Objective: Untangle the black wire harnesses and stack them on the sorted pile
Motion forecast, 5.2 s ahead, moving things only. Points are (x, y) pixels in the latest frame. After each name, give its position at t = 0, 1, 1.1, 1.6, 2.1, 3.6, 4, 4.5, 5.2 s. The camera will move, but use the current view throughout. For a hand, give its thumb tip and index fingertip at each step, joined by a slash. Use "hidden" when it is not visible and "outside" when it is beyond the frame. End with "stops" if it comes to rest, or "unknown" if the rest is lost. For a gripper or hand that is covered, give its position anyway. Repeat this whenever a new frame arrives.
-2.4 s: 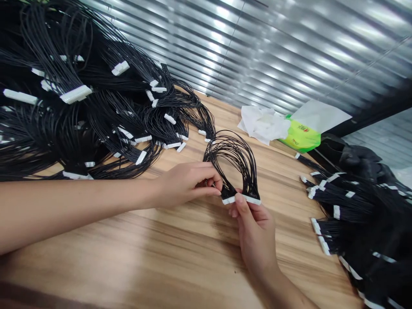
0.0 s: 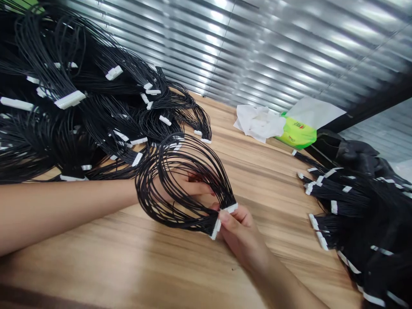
black wire harness with white connectors: (188, 184) (187, 185) (186, 185) (221, 162) (233, 161) (230, 166) (231, 160) (237, 166) (203, 179)
left hand: (215, 188)/(219, 192) (217, 203)/(218, 207) (218, 204)/(218, 208) (202, 144)/(208, 145) (199, 151)/(199, 140) (217, 185)/(211, 184) (216, 212)/(202, 204) (213, 174)/(214, 180) (218, 176)/(214, 195)
right hand: (220, 212)/(208, 218) (212, 213)/(205, 222) (212, 214)/(205, 221) (234, 195)/(229, 196) (243, 192)/(237, 195) (235, 192)/(230, 201) (248, 185)/(245, 197) (246, 209)/(240, 216) (227, 209)/(220, 210)

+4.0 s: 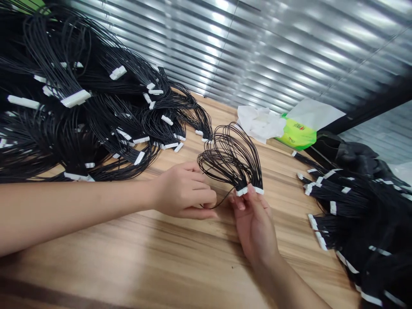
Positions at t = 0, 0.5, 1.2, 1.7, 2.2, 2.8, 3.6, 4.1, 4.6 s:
black wire harness with white connectors: (232, 160) (238, 165) (205, 177) (228, 161) (230, 158) (232, 160) (233, 160) (222, 168) (203, 180)
left hand: (217, 210)/(204, 202) (214, 173)/(215, 180) (220, 175)/(215, 194) (206, 167)/(213, 182) (219, 166)/(213, 182) (218, 190)/(219, 184) (220, 197)/(199, 192) (215, 173)/(221, 173) (214, 175)/(204, 191)
right hand: (248, 184)/(246, 196) (247, 207)/(241, 214) (228, 207)/(221, 208) (248, 190)/(243, 206) (247, 186)/(241, 199) (238, 192)/(234, 196) (240, 191)/(237, 202) (248, 201)/(240, 207) (231, 215)/(223, 209)

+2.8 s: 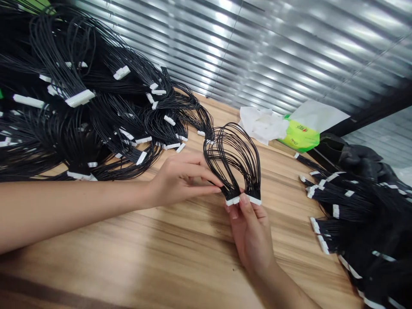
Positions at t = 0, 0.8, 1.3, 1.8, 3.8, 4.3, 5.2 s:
black wire harness with white connectors: (234, 161) (235, 161) (225, 169) (205, 181) (191, 181) (186, 186) (180, 190)
left hand: (220, 191)/(221, 186) (222, 198)/(201, 193) (217, 174)/(223, 174) (217, 176)/(206, 192) (223, 187)/(220, 188) (222, 186)/(216, 193) (225, 212)/(213, 211)
right hand: (240, 194)/(235, 197) (242, 193)/(239, 204) (251, 203)/(242, 209) (233, 217)/(225, 211) (220, 209)/(209, 211) (218, 212)/(207, 213) (211, 215)/(205, 228)

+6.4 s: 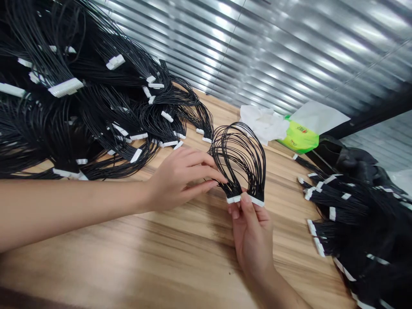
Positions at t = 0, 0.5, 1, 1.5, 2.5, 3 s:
left hand: (215, 181)/(224, 181) (218, 182)/(221, 183) (217, 184)/(221, 187) (216, 183)/(222, 186) (215, 186)/(211, 186) (215, 189)/(204, 193)
right hand: (244, 194)/(237, 197) (240, 194)/(233, 193) (240, 195)/(232, 197) (240, 195)/(232, 197) (235, 194)/(229, 195) (253, 190)/(247, 202)

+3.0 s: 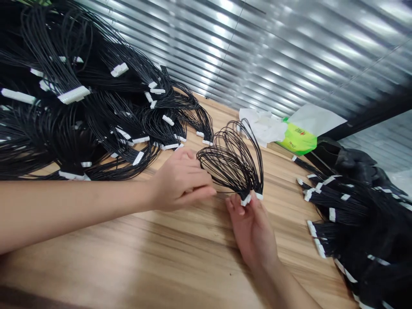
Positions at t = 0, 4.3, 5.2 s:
black wire harness with white connectors: (234, 161) (196, 183) (238, 164)
right hand: (252, 191)/(247, 203) (221, 208)/(213, 211) (243, 195)/(238, 195)

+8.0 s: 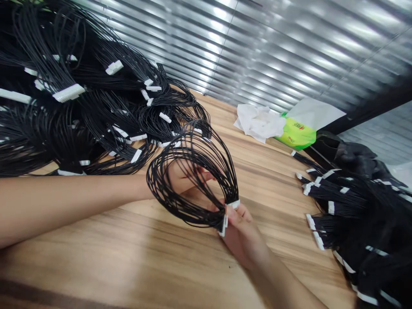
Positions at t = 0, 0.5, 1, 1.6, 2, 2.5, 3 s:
black wire harness with white connectors: (194, 179) (189, 181) (177, 189) (179, 185) (225, 160) (228, 163) (233, 161)
right hand: (228, 206)/(218, 206) (221, 209)/(209, 211) (216, 215)/(202, 217) (211, 212)/(199, 214) (237, 192)/(232, 193) (238, 190)/(230, 191) (239, 189)/(232, 194)

